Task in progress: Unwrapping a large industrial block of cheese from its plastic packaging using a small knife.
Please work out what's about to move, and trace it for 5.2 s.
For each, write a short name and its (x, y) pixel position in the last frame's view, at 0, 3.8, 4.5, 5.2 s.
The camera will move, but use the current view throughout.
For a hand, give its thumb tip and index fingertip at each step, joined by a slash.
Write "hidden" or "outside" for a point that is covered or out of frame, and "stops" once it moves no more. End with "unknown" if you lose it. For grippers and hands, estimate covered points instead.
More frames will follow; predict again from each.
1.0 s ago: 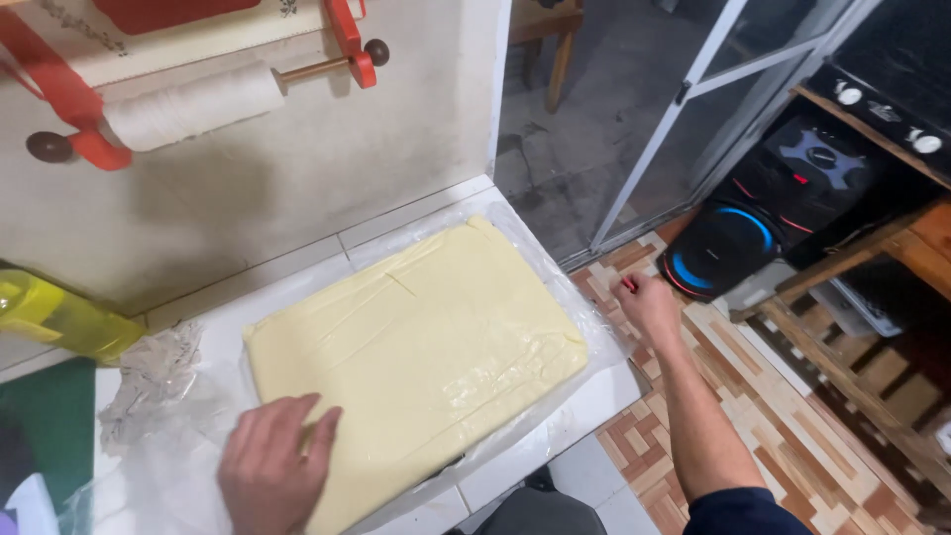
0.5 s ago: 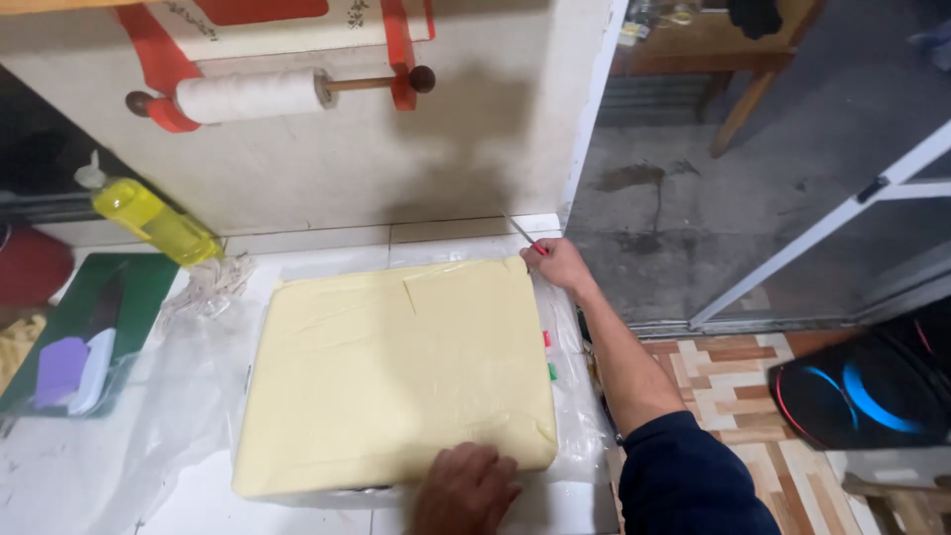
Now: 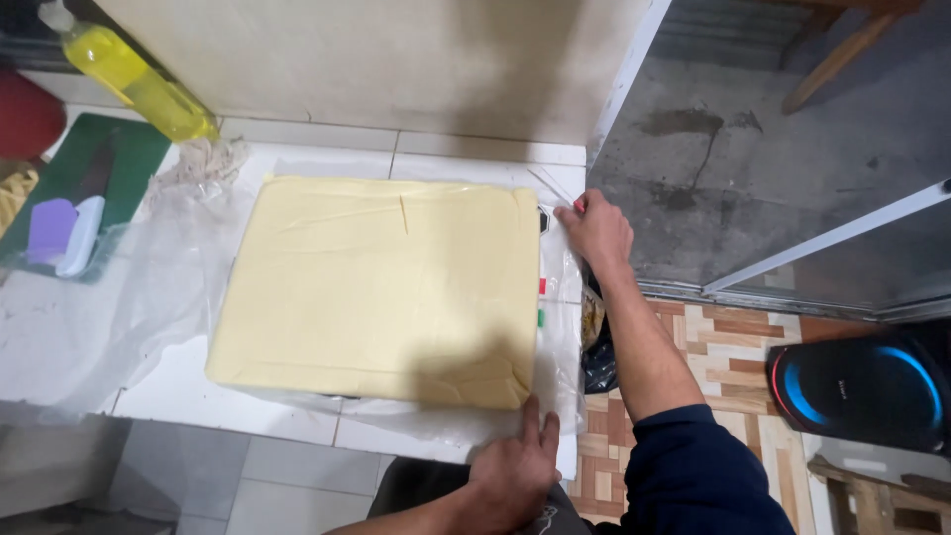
left hand: (560, 478)/(551, 414) outside outside outside
right hand: (559, 211)/(582, 210) outside outside outside

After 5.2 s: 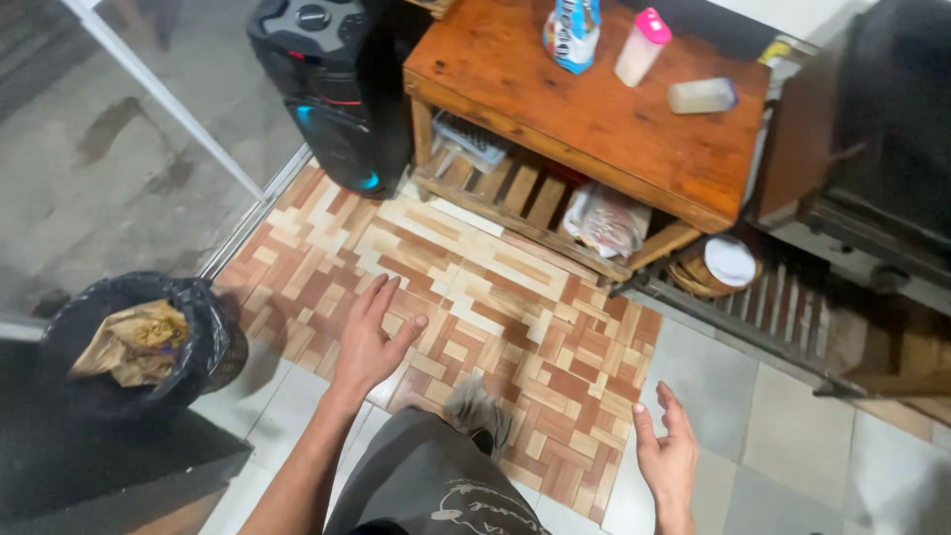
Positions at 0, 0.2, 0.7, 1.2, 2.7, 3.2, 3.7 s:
left hand: (423, 321)/(394, 281) (411, 289)/(374, 256) (374, 145)/(341, 123) (320, 73)/(284, 64) outside outside outside
right hand: (640, 405)/(662, 383) (613, 330)/(633, 305) (547, 205)/(566, 190) (496, 104)/(508, 84) (71, 67)/(40, 19) outside outside

